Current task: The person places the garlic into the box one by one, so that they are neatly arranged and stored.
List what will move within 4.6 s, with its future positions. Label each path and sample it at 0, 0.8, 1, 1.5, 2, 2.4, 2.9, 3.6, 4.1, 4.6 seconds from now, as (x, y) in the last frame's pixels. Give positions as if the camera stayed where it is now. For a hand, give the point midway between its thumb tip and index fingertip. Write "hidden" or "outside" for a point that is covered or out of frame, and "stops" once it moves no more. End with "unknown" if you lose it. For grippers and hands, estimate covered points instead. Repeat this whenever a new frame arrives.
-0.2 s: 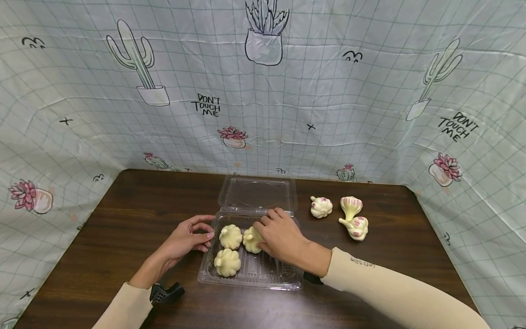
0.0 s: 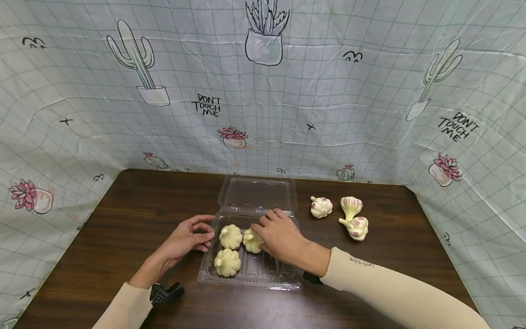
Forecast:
garlic bulb: (357, 228) (357, 228) (357, 228) (357, 228) (353, 227) (352, 227) (352, 227) (346, 229) (333, 225) (320, 229)
right hand: (259, 236) (290, 220) (312, 217) (343, 220) (352, 226) (353, 225) (356, 227) (345, 226) (331, 222) (318, 227)

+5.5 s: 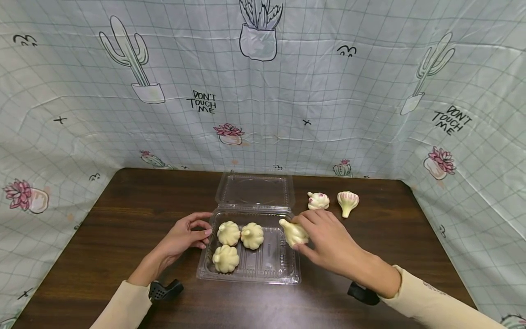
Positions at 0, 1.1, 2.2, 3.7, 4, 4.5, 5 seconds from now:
garlic bulb: (296, 234) (263, 252) (253, 262) stops
right hand: (294, 232) (262, 250) (253, 258) (252, 260) (254, 259) (280, 237) (327, 213)

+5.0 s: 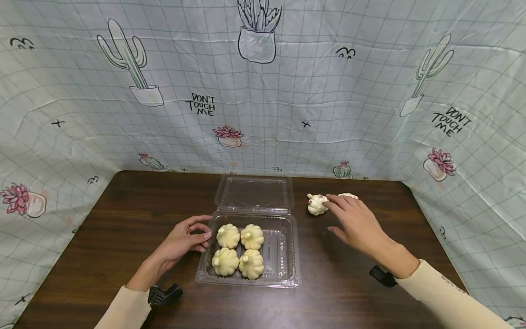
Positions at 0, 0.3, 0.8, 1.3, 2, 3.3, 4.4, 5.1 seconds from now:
garlic bulb: (348, 196) (348, 196) (348, 196) (348, 196) (347, 208) (320, 220) (278, 235) (273, 241)
right hand: (327, 214) (341, 210) (347, 203) (345, 203) (346, 201) (313, 217) (276, 232) (271, 238)

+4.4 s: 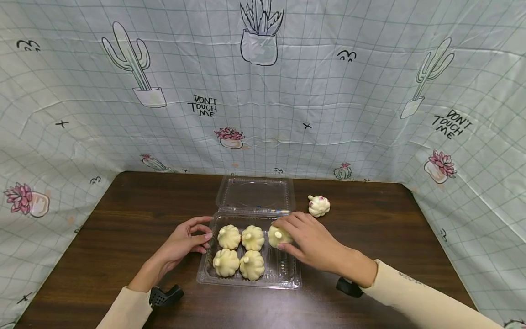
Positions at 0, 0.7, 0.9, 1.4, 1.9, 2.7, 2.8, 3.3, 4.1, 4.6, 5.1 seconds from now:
right hand: (277, 233) (272, 239) (272, 239) (276, 238) (277, 233) (276, 230) (272, 231) (253, 236) (257, 234) (294, 203) (321, 198)

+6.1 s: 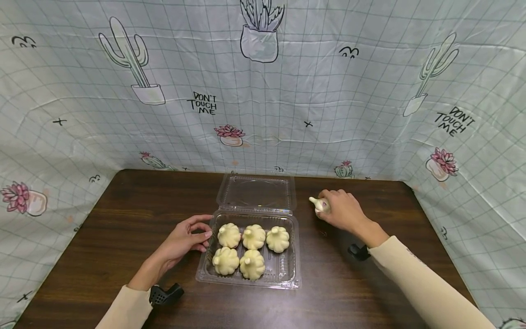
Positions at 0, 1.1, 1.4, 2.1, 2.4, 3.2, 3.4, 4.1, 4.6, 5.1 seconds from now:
garlic bulb: (322, 206) (328, 215) (328, 214) (315, 221) (300, 235) (280, 257) (279, 260) (279, 265) stops
right hand: (320, 205) (325, 213) (323, 211) (308, 220) (294, 233) (275, 257) (274, 259) (277, 263) stops

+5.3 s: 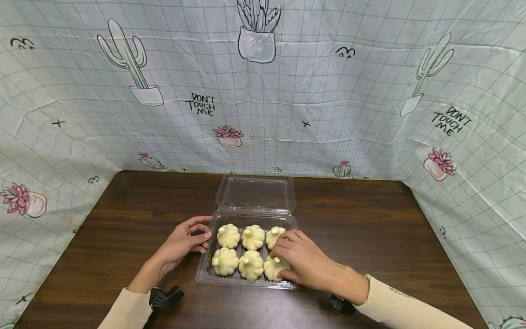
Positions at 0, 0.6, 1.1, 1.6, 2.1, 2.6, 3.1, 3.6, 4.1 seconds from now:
right hand: (276, 265) (277, 265) (285, 254) (300, 227) (302, 209) (298, 203) (295, 199) stops

